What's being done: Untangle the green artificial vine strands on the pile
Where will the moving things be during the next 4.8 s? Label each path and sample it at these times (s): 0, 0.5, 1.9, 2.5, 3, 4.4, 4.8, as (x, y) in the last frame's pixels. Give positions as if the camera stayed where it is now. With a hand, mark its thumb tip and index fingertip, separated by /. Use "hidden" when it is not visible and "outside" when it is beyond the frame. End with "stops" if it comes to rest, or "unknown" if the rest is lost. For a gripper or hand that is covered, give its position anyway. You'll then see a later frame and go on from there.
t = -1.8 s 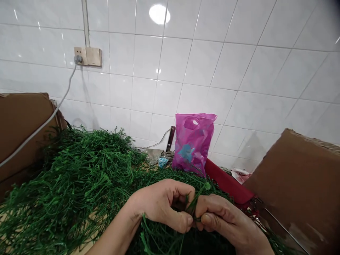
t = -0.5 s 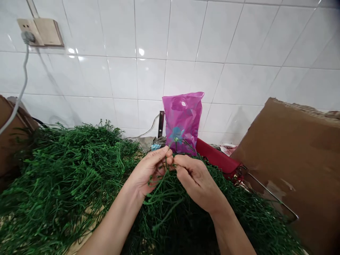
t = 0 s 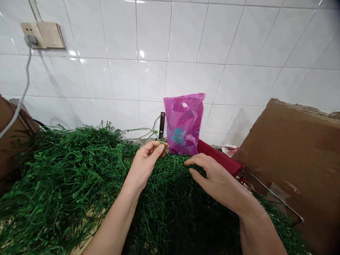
green artificial vine strand: (158, 138) (170, 145) (177, 140) (186, 146) (198, 146) (187, 144) (195, 149)
left hand: (169, 145)/(168, 147) (173, 144)/(178, 151) (180, 159)/(174, 152) (171, 149)/(169, 149) (174, 154)/(173, 158) (176, 153)/(175, 157) (176, 159)/(177, 160)
right hand: (190, 166)/(185, 165) (178, 158)/(177, 162) (177, 154)/(183, 151) (177, 157)/(175, 157) (188, 147)/(185, 145) (188, 155)/(186, 155) (180, 157)/(179, 159)

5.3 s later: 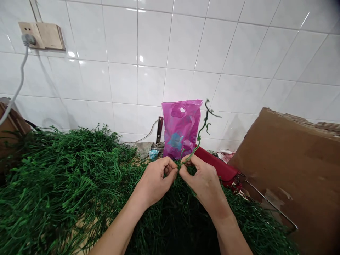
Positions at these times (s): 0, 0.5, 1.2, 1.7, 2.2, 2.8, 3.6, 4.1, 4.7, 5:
green artificial vine strand: (193, 152) (189, 151) (190, 153) (182, 162) (169, 143) (163, 141) (183, 142) (176, 151) (177, 149) (174, 151)
left hand: (175, 170)/(175, 175) (174, 165)/(174, 168) (176, 166)/(172, 173) (175, 161)/(162, 174) (168, 153)/(166, 162) (172, 155)/(173, 160) (176, 163)/(173, 165) (177, 163)/(175, 165) (181, 163)/(176, 165) (183, 164)/(179, 167)
right hand: (182, 166)/(179, 165) (190, 156)/(187, 153) (178, 165)/(175, 165) (180, 171)/(184, 188) (195, 159)/(190, 155) (175, 169)/(175, 171) (178, 160)/(175, 164) (181, 163)/(177, 166) (181, 160)/(178, 163) (182, 161)/(179, 163)

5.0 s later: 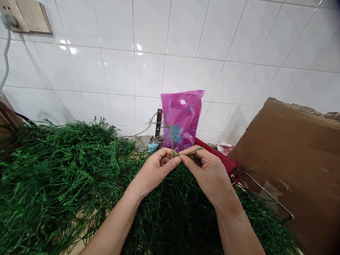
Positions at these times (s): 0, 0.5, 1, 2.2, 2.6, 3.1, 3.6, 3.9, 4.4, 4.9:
green artificial vine strand: (173, 143) (178, 151) (182, 153) (165, 143) (170, 141) (164, 147) (167, 151) (156, 136) (157, 142) (174, 157)
left hand: (183, 157)/(178, 160) (176, 158)/(175, 161) (178, 163)/(179, 168) (141, 134)/(132, 152) (154, 138)/(158, 148) (164, 141)/(174, 138) (169, 146)/(176, 145) (173, 151)/(180, 148) (168, 143)/(171, 149) (162, 152)/(162, 146)
right hand: (181, 154)/(179, 155) (185, 153)/(183, 158) (181, 155)/(179, 165) (213, 153)/(212, 165) (186, 156)/(178, 162) (194, 152)/(188, 153) (173, 158)/(170, 164) (177, 151)/(170, 158) (170, 165)/(166, 171) (183, 157)/(178, 171)

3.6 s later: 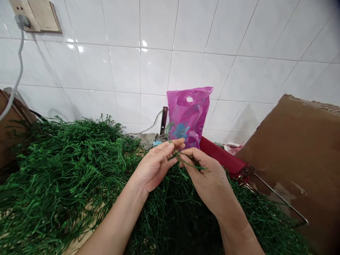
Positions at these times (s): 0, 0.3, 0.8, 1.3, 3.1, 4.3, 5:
green artificial vine strand: (174, 149) (163, 134) (164, 140) (181, 155) hidden hidden hidden
bunch of green artificial vines: hidden hidden hidden hidden hidden (181, 136) (149, 154)
left hand: (176, 144)/(183, 143) (180, 149)/(187, 146) (175, 141)/(178, 147) (168, 150)/(168, 144) (105, 126)/(114, 122) (166, 143)/(162, 127) (140, 148)/(136, 149)
right hand: (180, 156)/(176, 162) (184, 149)/(177, 156) (176, 162)/(173, 169) (191, 155)/(185, 169) (168, 184)/(163, 195) (171, 156)/(166, 160) (169, 155)/(170, 145)

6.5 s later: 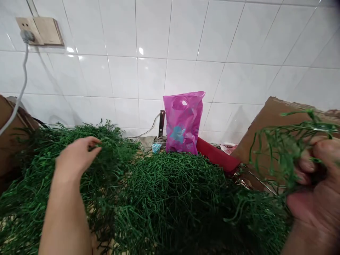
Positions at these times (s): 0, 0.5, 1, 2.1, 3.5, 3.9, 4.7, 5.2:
bunch of green artificial vines: (181, 144) (174, 147) (174, 152) (170, 159) (164, 149) (165, 148) (158, 146) (143, 145)
left hand: (107, 146)/(103, 144) (169, 143)/(177, 154) (171, 153)/(173, 154) (169, 147)/(168, 149) (165, 148)/(165, 150) (168, 150)/(167, 151) (159, 145)/(160, 147) (140, 142)/(144, 143)

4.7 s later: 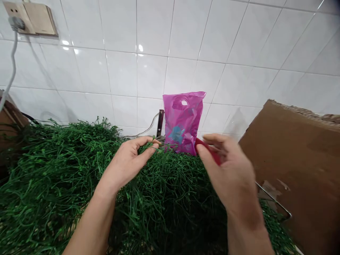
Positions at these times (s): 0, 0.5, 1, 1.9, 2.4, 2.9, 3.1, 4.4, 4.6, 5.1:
bunch of green artificial vines: (158, 147) (142, 146) (153, 151) (155, 147) (156, 152) (145, 169) (147, 167) (158, 170) (158, 170) (155, 171)
left hand: (159, 146)/(159, 148) (139, 143)/(143, 143) (151, 149)/(154, 151) (153, 147)/(155, 152) (159, 149)/(159, 151) (154, 154)/(156, 159) (157, 154)/(157, 159) (168, 158)/(166, 162) (167, 158)/(165, 162) (165, 161)/(162, 162)

